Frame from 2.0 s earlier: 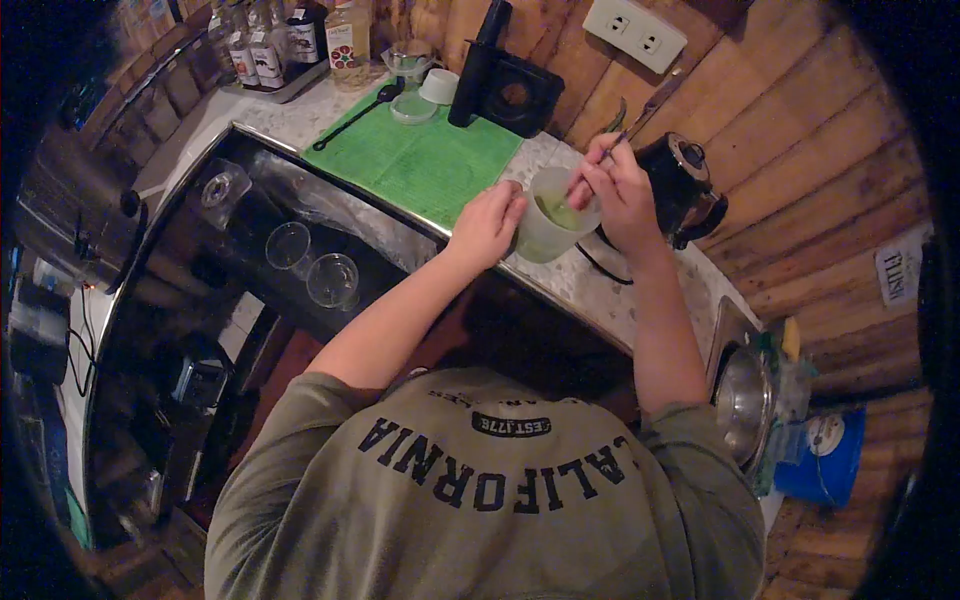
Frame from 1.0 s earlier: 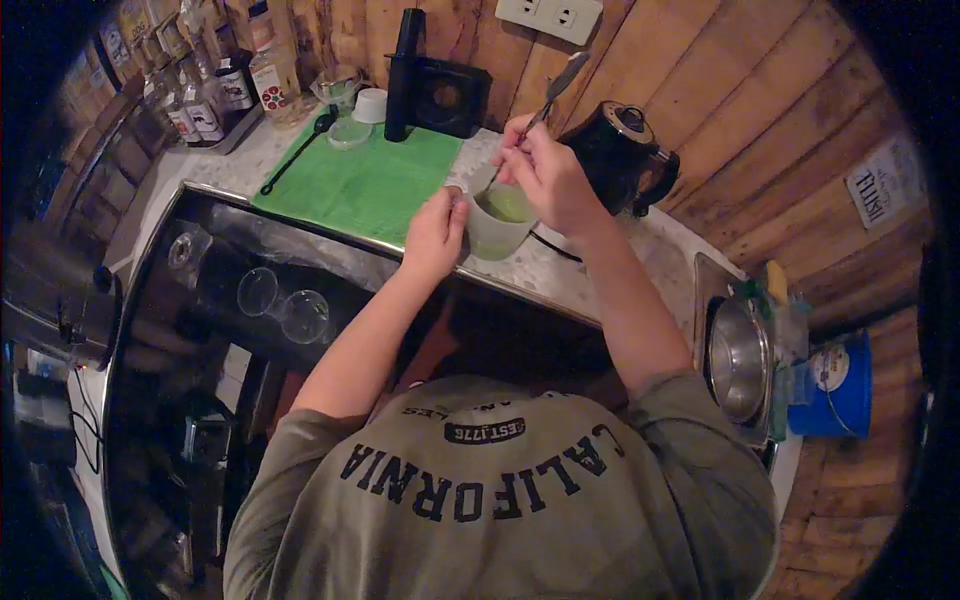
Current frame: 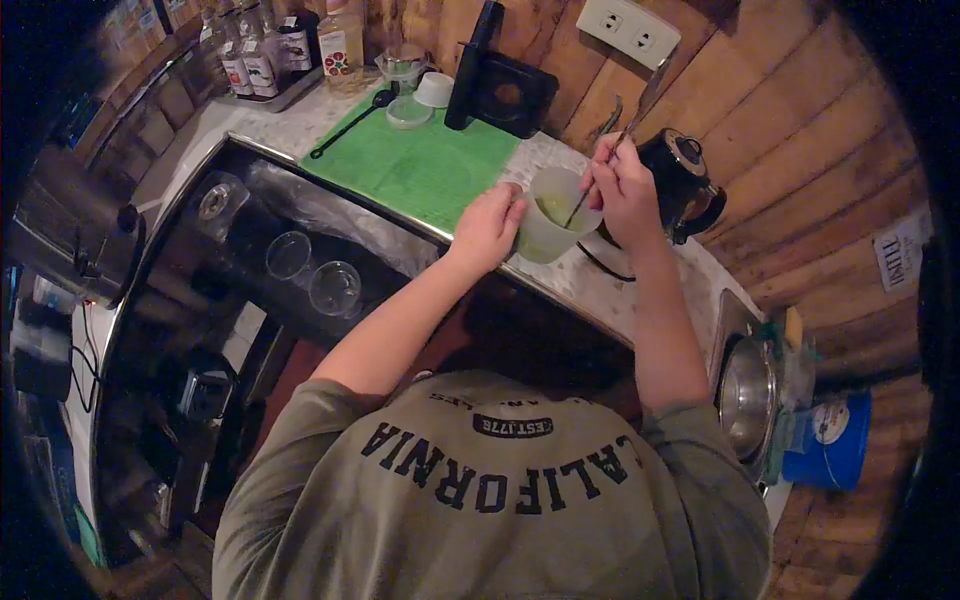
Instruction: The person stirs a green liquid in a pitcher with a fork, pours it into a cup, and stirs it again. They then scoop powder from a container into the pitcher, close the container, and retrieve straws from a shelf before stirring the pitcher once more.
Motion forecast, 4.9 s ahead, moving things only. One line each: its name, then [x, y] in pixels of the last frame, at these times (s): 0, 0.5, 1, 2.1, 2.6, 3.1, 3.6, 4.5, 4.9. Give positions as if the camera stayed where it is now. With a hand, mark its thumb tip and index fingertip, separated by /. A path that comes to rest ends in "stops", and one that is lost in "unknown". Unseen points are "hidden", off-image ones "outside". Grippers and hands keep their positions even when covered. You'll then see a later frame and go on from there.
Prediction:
long metal bar spoon with fork end: [615, 150] [612, 153] [611, 149] [651, 184] [652, 203] [602, 159] [601, 155] [604, 147] [579, 131]
clear plastic cup: [334, 288] [334, 288] [334, 288] [334, 288] [334, 288] [334, 288] [337, 286] [637, 304] [653, 277]
left hand: [522, 203]/[515, 194] [523, 202]/[517, 194] [524, 203]/[518, 196] [521, 201]/[518, 200] [521, 205]/[521, 204] [512, 201]/[501, 180] [358, 305]/[312, 270] [634, 349]/[636, 273] [650, 316]/[649, 245]
right hand: [595, 157]/[597, 159] [594, 155]/[595, 157] [592, 156]/[595, 160] [628, 188]/[633, 183] [627, 218]/[628, 210] [595, 159]/[591, 151] [593, 157]/[592, 148] [596, 145]/[589, 148] [571, 143]/[568, 145]

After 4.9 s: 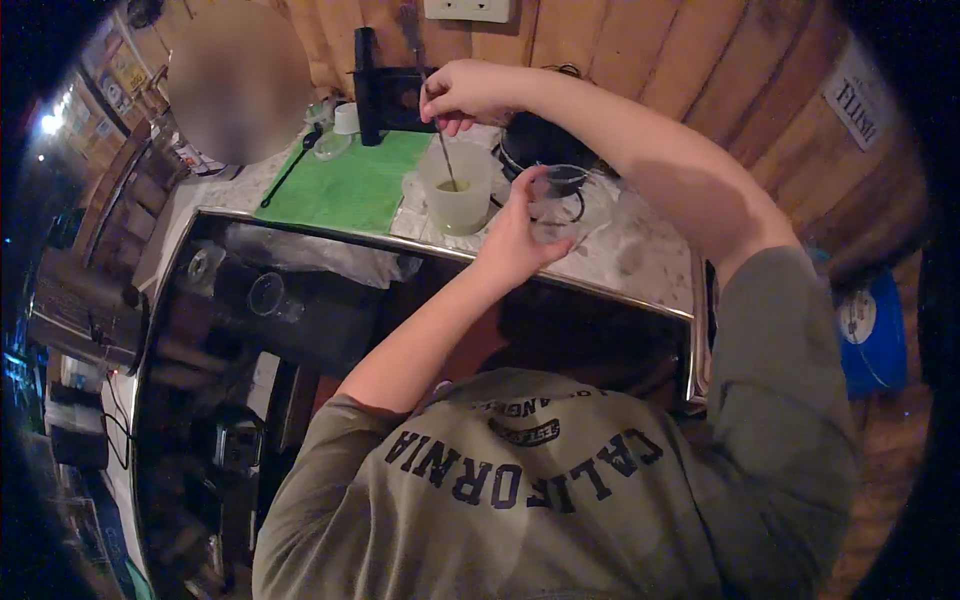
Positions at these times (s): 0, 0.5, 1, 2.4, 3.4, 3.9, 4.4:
translucent plastic pitcher: [456, 187] [458, 189] [464, 187] [471, 188] [468, 188] [465, 191] [478, 204]
long metal bar spoon with fork end: [429, 102] [438, 110] [456, 111] [466, 110] [492, 149] [539, 240] [620, 266]
left hand: [568, 243]/[538, 173] [407, 186]/[409, 181] [414, 174]/[420, 185] [420, 174]/[423, 182] [420, 171]/[422, 181] [414, 168]/[416, 186] [424, 182]/[427, 204]
right hand: [423, 114]/[428, 118] [425, 125]/[432, 134] [443, 119]/[450, 126] [447, 118]/[461, 127] [478, 146]/[474, 147] [538, 253]/[531, 243] [635, 281]/[624, 270]

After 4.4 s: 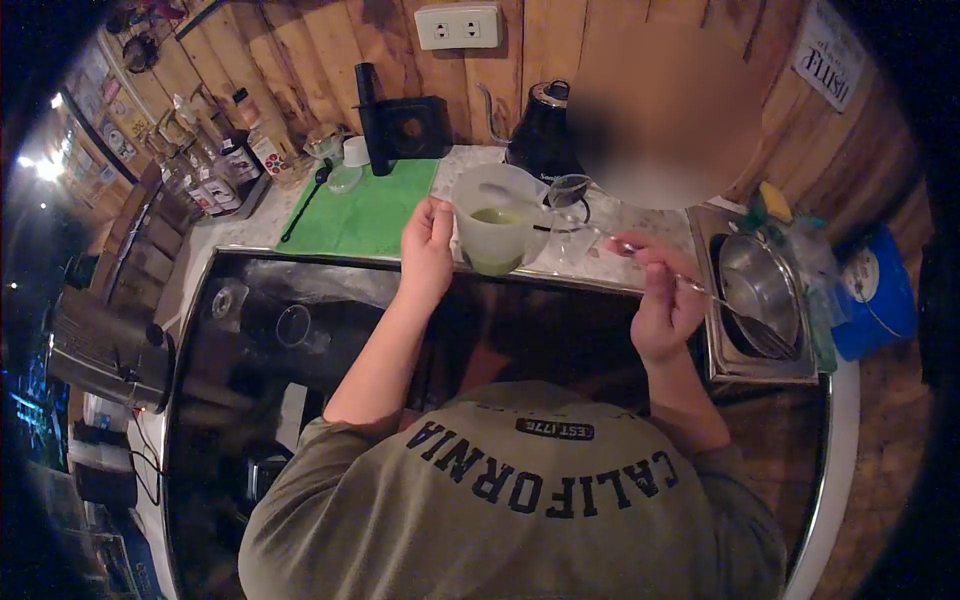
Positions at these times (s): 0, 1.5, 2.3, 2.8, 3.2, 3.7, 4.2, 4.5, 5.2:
translucent plastic pitcher: [495, 217] [502, 178] [514, 169] [524, 165] [531, 165] [545, 157] [560, 161] stops
long metal bar spoon with fork end: [630, 250] [819, 341] [813, 342] [814, 347] [814, 350] [810, 350] [809, 353] [811, 357] [809, 340]
left hand: [446, 201]/[450, 221] [488, 135]/[477, 148] [526, 130]/[506, 123] [550, 131]/[528, 118] [566, 130]/[546, 120] [590, 135]/[569, 121] [607, 144]/[591, 125] [618, 150]/[597, 128] [611, 143]/[594, 124]
right hand: [645, 262]/[633, 254] [833, 364]/[827, 355] [828, 368]/[823, 354] [829, 374]/[824, 361] [822, 377]/[820, 365] [821, 379]/[820, 366] [821, 383]/[820, 371] [823, 388]/[822, 375] [819, 371]/[818, 355]

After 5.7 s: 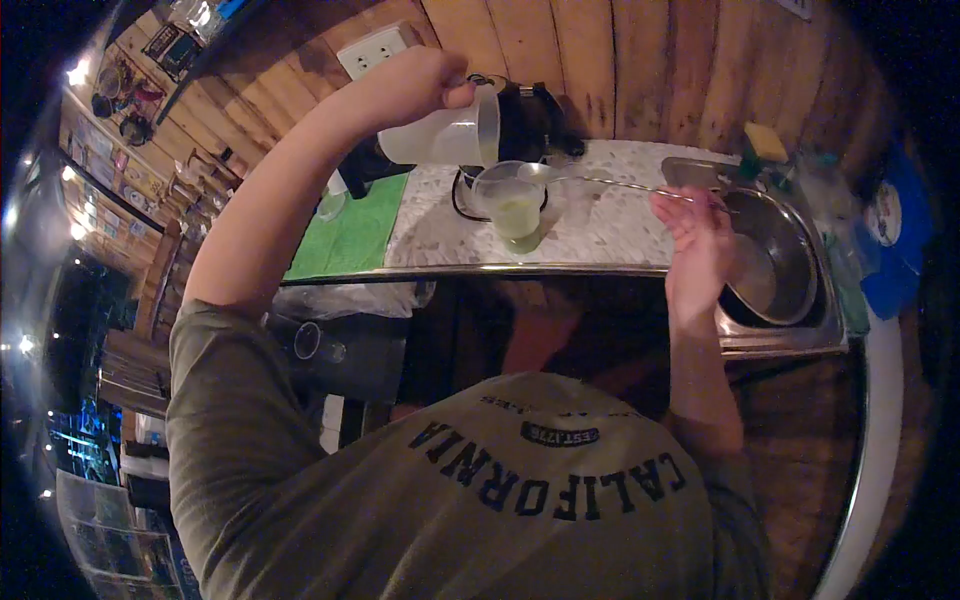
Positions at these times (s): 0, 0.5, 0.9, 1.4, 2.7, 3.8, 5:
translucent plastic pitcher: [442, 129] [427, 137] [395, 192] [412, 220] stops
long metal bar spoon with fork end: [660, 192] [626, 174] [460, 91] [370, 163] [377, 159] [377, 159] [381, 172]
clear plastic cup: [513, 207] [513, 207] [513, 207] [513, 207] [854, 288] hidden hidden
small clear plastic jigger: [586, 193] [586, 193] [586, 193] [586, 193] [586, 193] [586, 193] [338, 291]
left hand: [468, 91]/[445, 83] [449, 99]/[428, 94] [357, 170]/[362, 177] [378, 210]/[384, 216] [348, 211]/[342, 197] [562, 229]/[531, 187] [331, 294]/[322, 274]
right hand: [701, 192]/[686, 189] [680, 173]/[660, 172] [488, 62]/[480, 72] [366, 165]/[373, 165] [880, 303]/[907, 204] unknown

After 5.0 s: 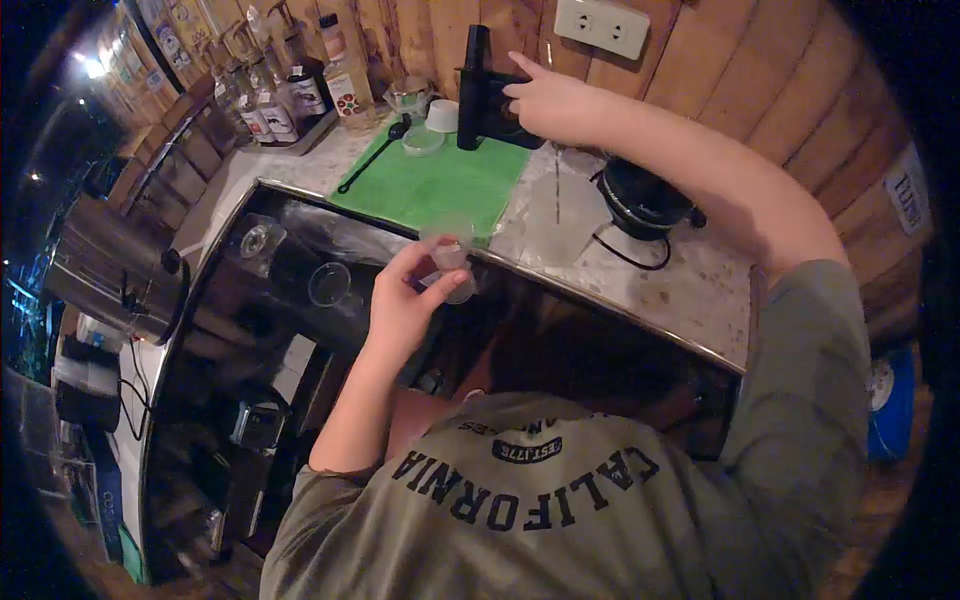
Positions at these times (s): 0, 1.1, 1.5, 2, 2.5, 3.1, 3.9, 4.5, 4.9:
long metal bar spoon with fork end: [557, 153] [692, 269] [673, 270] [659, 256] [654, 241] [658, 246] [657, 243] [668, 249] [676, 266]
small clear plastic jigger: [450, 267] [540, 177] [560, 184] [577, 186] [586, 182] [580, 185] [581, 183] [580, 181] [574, 176]
left hand: [464, 279]/[454, 244] [517, 185]/[534, 156] [533, 189]/[556, 165] [539, 178]/[575, 162] [544, 167]/[586, 157] [540, 172]/[573, 163] [542, 168]/[580, 161] [533, 159]/[571, 155] [522, 156]/[565, 146]
right hand: [547, 123]/[548, 123] [723, 323]/[725, 308] [708, 318]/[707, 301] [688, 298]/[685, 280] [683, 287]/[679, 269] [696, 286]/[689, 266] [697, 290]/[686, 265] [708, 296]/[697, 270] [708, 297]/[697, 279]

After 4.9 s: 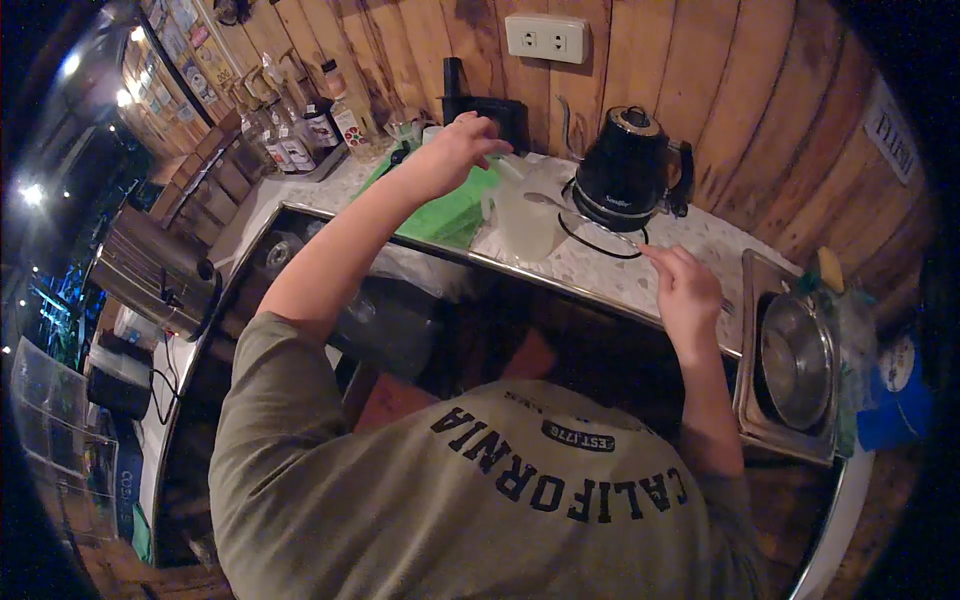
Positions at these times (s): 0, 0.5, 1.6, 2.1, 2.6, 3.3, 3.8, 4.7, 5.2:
long metal bar spoon with fork end: [627, 240] [622, 236] [621, 240] [623, 240] [644, 261] [749, 381] [731, 330] [722, 316] [722, 316]
small clear plastic jigger: [513, 169] [521, 171] [506, 162] [500, 160] [469, 179] [547, 270] [549, 277] [695, 346] hidden
left hand: [475, 161]/[508, 147] [486, 162]/[516, 152] [477, 165]/[502, 145] [481, 174]/[495, 149] [466, 200]/[464, 169] [547, 285]/[553, 263] [542, 288]/[555, 270] [686, 363]/[703, 338] [665, 405]/[674, 396]
right hand: [661, 265]/[647, 248] [660, 261]/[647, 243] [652, 265]/[639, 248] [649, 268]/[636, 249] [651, 276]/[642, 257] [756, 370]/[757, 360] [717, 322]/[719, 323] [679, 368]/[709, 345] [806, 387]/[816, 382]

